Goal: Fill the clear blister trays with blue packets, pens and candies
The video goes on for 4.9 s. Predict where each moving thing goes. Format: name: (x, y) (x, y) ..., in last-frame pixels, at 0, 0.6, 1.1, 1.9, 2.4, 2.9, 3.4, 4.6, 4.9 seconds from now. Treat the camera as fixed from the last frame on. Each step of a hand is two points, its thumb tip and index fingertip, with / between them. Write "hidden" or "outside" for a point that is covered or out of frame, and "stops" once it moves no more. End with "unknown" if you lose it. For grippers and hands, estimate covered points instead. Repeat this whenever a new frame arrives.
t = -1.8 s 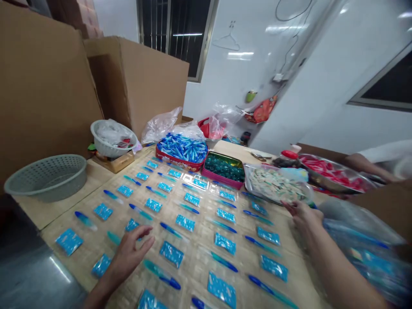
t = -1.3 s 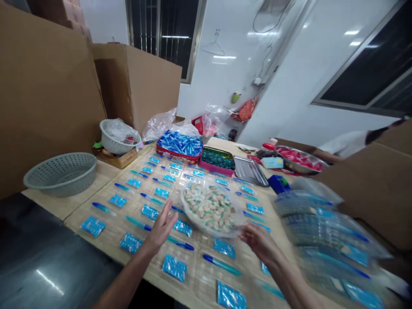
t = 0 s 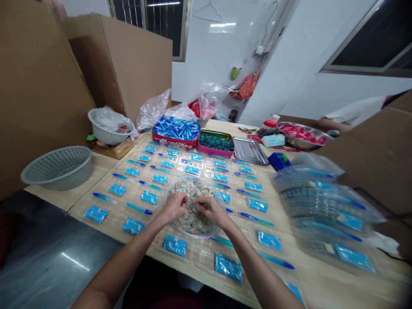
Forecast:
green and white wrapped candy: hidden hidden hidden hidden (191, 204) (191, 203) (191, 200) (267, 282) (262, 281)
left hand: (183, 204)/(188, 205) (185, 203)/(190, 204) (187, 207)/(191, 206) (187, 198)/(185, 196) (191, 206)/(190, 203) (190, 205)/(189, 201) (192, 205)/(189, 199) (249, 290)/(253, 284) (253, 307)/(259, 303)
right hand: (198, 207)/(191, 206) (195, 212)/(195, 211) (194, 209)/(193, 209) (191, 216)/(188, 216) (196, 207)/(194, 207) (196, 206)/(194, 207) (193, 203)/(193, 203) (273, 283)/(277, 284) (270, 282)/(265, 281)

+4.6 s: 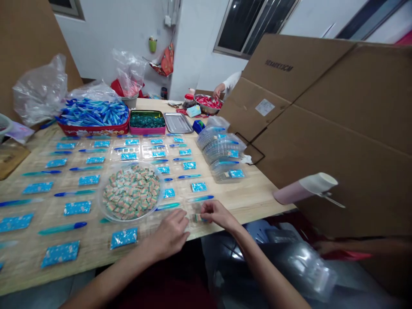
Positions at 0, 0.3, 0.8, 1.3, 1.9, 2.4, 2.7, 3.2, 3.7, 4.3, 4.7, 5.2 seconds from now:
left hand: (186, 231)/(188, 225) (192, 239)/(195, 234) (193, 241)/(195, 231) (192, 238)/(189, 229) (132, 205)/(138, 201) (128, 200)/(131, 200) (131, 197)/(132, 196) (127, 197)/(128, 193) (123, 196)/(126, 192) (128, 195)/(130, 192) stops
right hand: (201, 215)/(203, 214) (201, 215)/(198, 217) (200, 213)/(198, 217) (193, 209)/(191, 213) (148, 203)/(144, 204) (148, 204)/(141, 206) (140, 199)/(138, 199) (140, 194)/(135, 194) (140, 199)/(137, 200) (135, 191)/(134, 191) (134, 192)/(130, 194) (139, 193)/(133, 193)

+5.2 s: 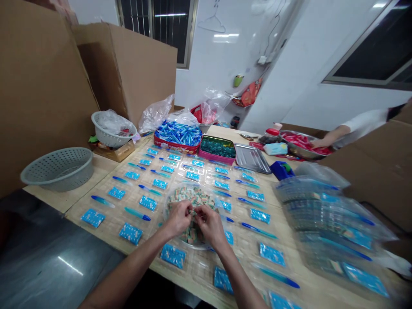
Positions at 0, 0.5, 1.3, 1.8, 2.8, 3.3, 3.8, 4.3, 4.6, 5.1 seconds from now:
green and white wrapped candy: (193, 209) (194, 211) (194, 210) (193, 212) (251, 241) (251, 241) (250, 245) stops
left hand: (187, 215)/(192, 213) (188, 217)/(193, 214) (188, 216)/(193, 216) (189, 215)/(195, 214) (246, 234)/(250, 232) (244, 246)/(254, 248) (243, 248)/(249, 246) (244, 246)/(250, 244) (194, 215)/(194, 213) (195, 218)/(196, 215)
right hand: (198, 217)/(193, 214) (198, 216)/(194, 214) (200, 215)/(195, 214) (198, 217)/(190, 211) (256, 245)/(254, 245) (253, 241)/(250, 243) (256, 244)/(251, 244) (251, 243)/(248, 246) (215, 226)/(212, 222) (206, 225)/(201, 222)

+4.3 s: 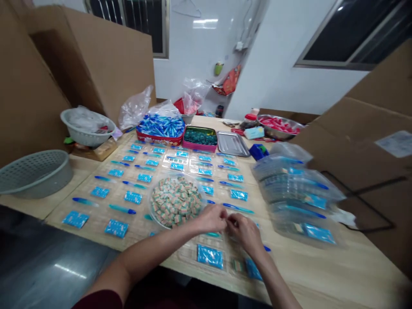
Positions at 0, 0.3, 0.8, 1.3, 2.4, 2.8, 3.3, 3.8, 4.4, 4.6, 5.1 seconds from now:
left hand: (221, 223)/(227, 220) (177, 203)/(177, 201) (178, 205)/(179, 203) (171, 202)/(176, 201) (170, 204)/(174, 197) (170, 205)/(175, 198) (169, 206)/(174, 202) (167, 206)/(175, 197) (170, 203)/(176, 199) stops
right hand: (230, 220)/(227, 223) (196, 209)/(193, 206) (189, 210)/(184, 208) (185, 206)/(182, 206) (177, 203)/(173, 200) (178, 204)/(174, 201) (179, 204)/(174, 202) (180, 204)/(173, 202) (180, 204)/(174, 200) (180, 204)/(173, 200) (177, 200)/(178, 202)

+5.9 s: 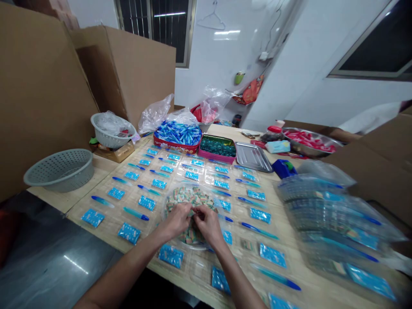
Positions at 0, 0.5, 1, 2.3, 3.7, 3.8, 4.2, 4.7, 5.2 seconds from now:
green and white wrapped candy: (192, 211) (198, 212) (190, 208) (193, 212) (245, 214) stops
left hand: (187, 217)/(193, 215) (181, 208)/(185, 208) (186, 213)/(190, 211) (196, 216)/(192, 210) (194, 211)/(189, 211) (193, 209)/(189, 208) (180, 206)/(182, 206) (182, 213)/(187, 210) (185, 214)/(188, 215)
right hand: (197, 216)/(190, 210) (201, 214)/(196, 211) (194, 209)/(190, 211) (195, 213)/(194, 212) (248, 210)/(245, 213) (247, 211)/(244, 212) (227, 205)/(227, 207) (194, 215)/(191, 212) (195, 217)/(191, 214)

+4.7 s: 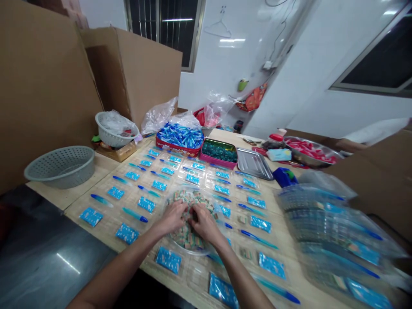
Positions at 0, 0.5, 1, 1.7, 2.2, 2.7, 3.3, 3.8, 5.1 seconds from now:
green and white wrapped candy: hidden (190, 217) (189, 212) (189, 212) (188, 210) (189, 211) (188, 208) stops
left hand: (181, 217)/(187, 214) (185, 218)/(188, 219) (183, 210)/(185, 209) (187, 212)/(188, 210) (187, 210)/(186, 211) (190, 216)/(188, 215) (180, 216)/(187, 211) (185, 217)/(189, 210) (184, 209)/(185, 207)
right hand: (193, 219)/(191, 216) (195, 222)/(191, 219) (194, 216)/(194, 216) (191, 215)/(193, 214) (192, 216)/(191, 213) (195, 215)/(190, 211) (193, 214)/(187, 210) (190, 214)/(185, 209) (192, 211)/(190, 213)

